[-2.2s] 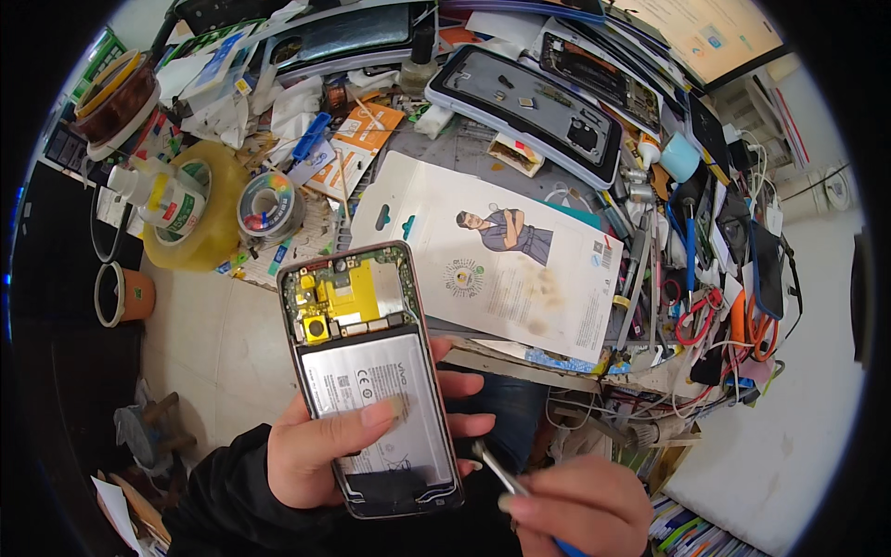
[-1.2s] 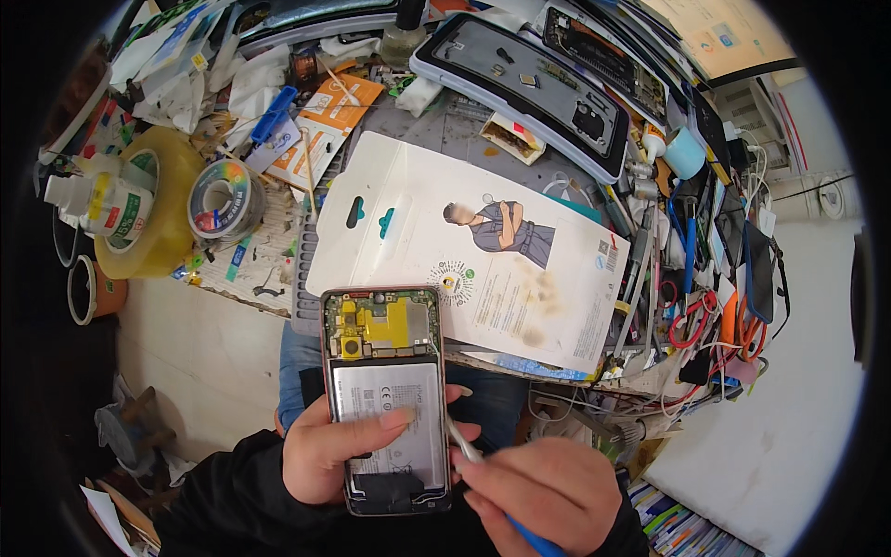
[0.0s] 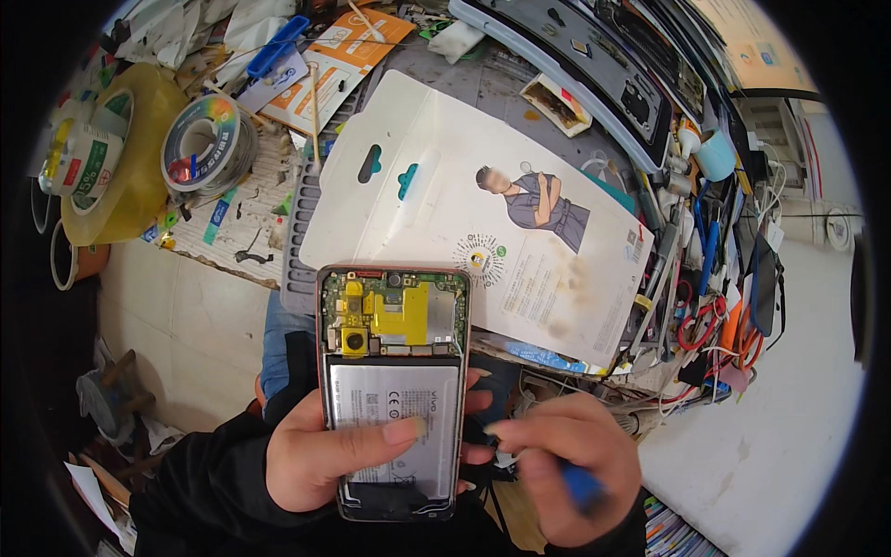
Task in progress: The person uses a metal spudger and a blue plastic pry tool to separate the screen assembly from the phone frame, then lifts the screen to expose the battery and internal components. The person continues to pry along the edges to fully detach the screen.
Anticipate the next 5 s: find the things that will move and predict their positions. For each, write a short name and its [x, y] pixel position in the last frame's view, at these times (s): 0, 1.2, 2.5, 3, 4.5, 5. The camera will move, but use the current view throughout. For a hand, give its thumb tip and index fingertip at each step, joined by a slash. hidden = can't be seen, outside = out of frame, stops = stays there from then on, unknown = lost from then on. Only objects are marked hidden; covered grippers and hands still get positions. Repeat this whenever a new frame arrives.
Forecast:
opened smartphone with exposed battery: [394, 397] [400, 433] [428, 447] [428, 428] [426, 438] [425, 439]
blue double-ended brush tool: [560, 469] [486, 526] [609, 473] [579, 497] [603, 432] [539, 437]
left hand: [424, 428]/[452, 370] [423, 463]/[460, 392] [448, 475]/[486, 425] [442, 447]/[469, 412] [428, 460]/[466, 436] [421, 464]/[460, 448]
right hand: [520, 461]/[509, 450] [463, 481]/[494, 481] [548, 476]/[563, 450] [527, 484]/[534, 453] [553, 424]/[565, 392] [496, 429]/[494, 384]

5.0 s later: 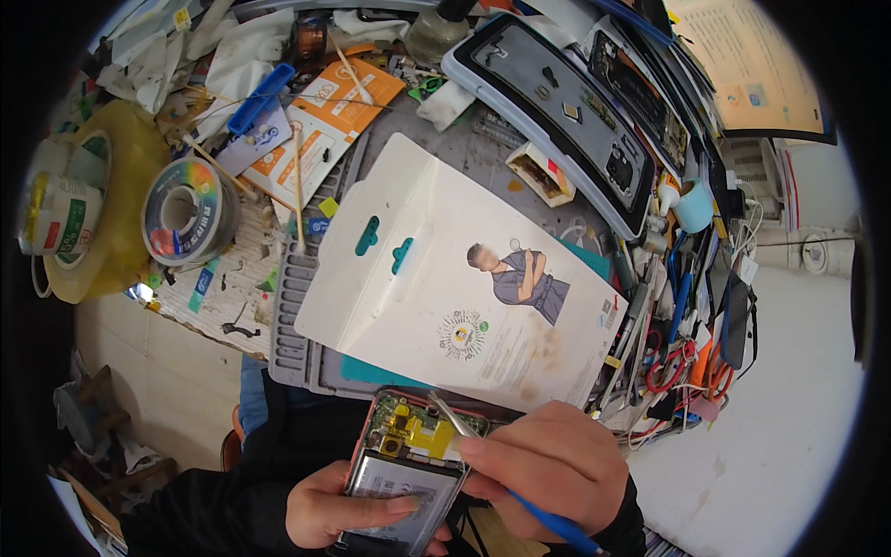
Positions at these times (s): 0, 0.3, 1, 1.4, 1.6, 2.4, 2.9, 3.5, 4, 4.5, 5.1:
opened smartphone with exposed battery: [406, 485] [410, 484] [422, 479] [432, 479] [431, 479] [428, 481] [429, 479] [422, 468] [402, 484] [412, 492] [404, 504]
blue double-ended brush tool: [512, 490] [522, 490] [494, 492] [467, 510] [475, 507] [462, 498] [447, 501] [449, 514] [443, 548] outside outside
left hand: [404, 509]/[439, 491] [405, 510]/[440, 491] [409, 513]/[443, 498] [411, 514]/[442, 496] [413, 513]/[444, 500] [407, 517]/[434, 496] [410, 516]/[435, 498] [420, 504]/[452, 497] [373, 479]/[458, 478] [317, 436]/[445, 462] [289, 452]/[461, 473]
right hand: [473, 481]/[471, 449] [472, 466]/[474, 445] [449, 464]/[432, 445] [425, 482]/[402, 460] [436, 481]/[410, 458] [431, 472]/[408, 455] [440, 481]/[421, 463] [420, 497]/[410, 479] [411, 516]/[382, 509] outside outside

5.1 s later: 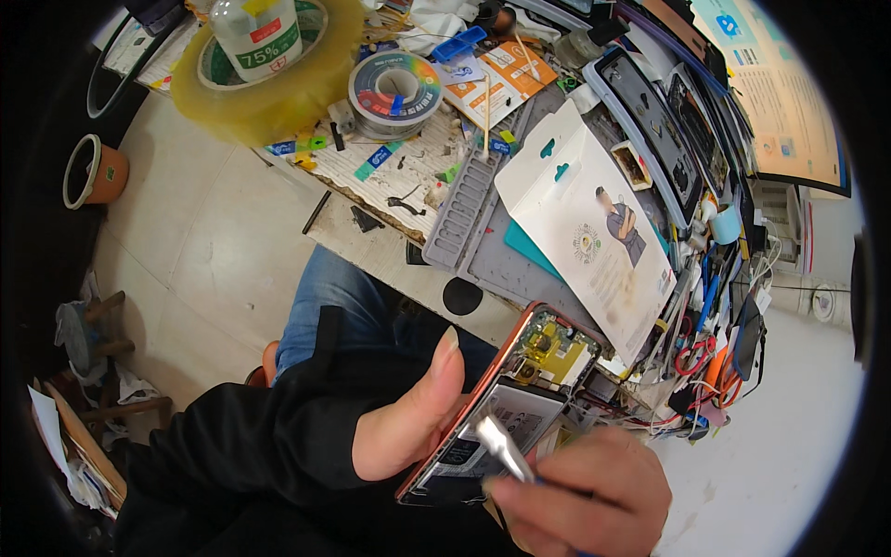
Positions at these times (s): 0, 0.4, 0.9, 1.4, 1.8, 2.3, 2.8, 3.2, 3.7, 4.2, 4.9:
opened smartphone with exposed battery: [504, 409] [503, 390] [520, 373] [524, 313] [496, 283] [431, 255] [407, 242] [394, 245] [376, 268] [396, 291] [443, 242]
blue double-ended brush tool: [543, 501] [483, 542] [485, 539] [481, 513] [495, 516] [496, 511] [508, 508] [539, 489] [678, 432] [706, 312] [742, 354]
left hand: [438, 321]/[536, 402] [439, 298]/[550, 374] [465, 270]/[557, 337] [434, 211]/[560, 276] [362, 179]/[545, 230] [209, 220]/[503, 186] [203, 225]/[456, 149] [177, 232]/[455, 138] [233, 207]/[416, 133] [245, 242]/[442, 172] [285, 194]/[491, 143]
right hand: [487, 515]/[479, 500] [467, 546]/[456, 533] [469, 537]/[467, 530] [465, 534]/[452, 527] [457, 525]/[459, 515] [462, 498]/[478, 482] [469, 499]/[482, 482] [475, 492]/[489, 473] [652, 414]/[660, 400] [698, 306]/[698, 323] [727, 351]/[759, 324]

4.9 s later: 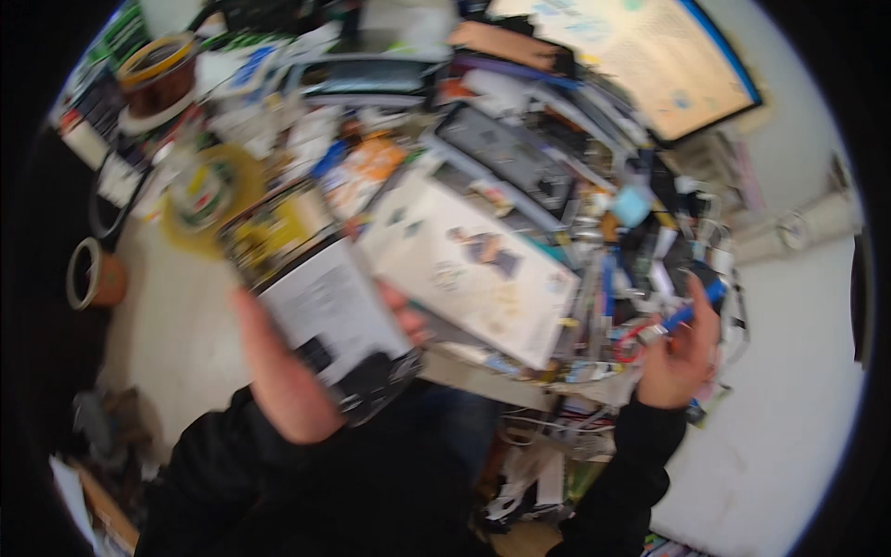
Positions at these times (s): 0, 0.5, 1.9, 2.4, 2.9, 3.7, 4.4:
opened smartphone with exposed battery: [317, 301] [317, 301] [307, 312] [318, 320] [325, 327] [336, 327] [346, 321]
blue double-ended brush tool: [677, 319] [426, 495] [427, 498] [444, 485] [498, 458] [514, 441] [453, 488]
left hand: [227, 289]/[344, 231] [209, 301]/[348, 217] [200, 323]/[325, 232] [219, 305]/[341, 239] [228, 296]/[348, 238] [243, 280]/[360, 242] [243, 282]/[385, 245]
right hand: [660, 322]/[683, 282] [405, 497]/[394, 489] [410, 494]/[408, 481] [421, 488]/[420, 473] [466, 467]/[466, 445] [475, 454]/[473, 439] [439, 485]/[427, 478]

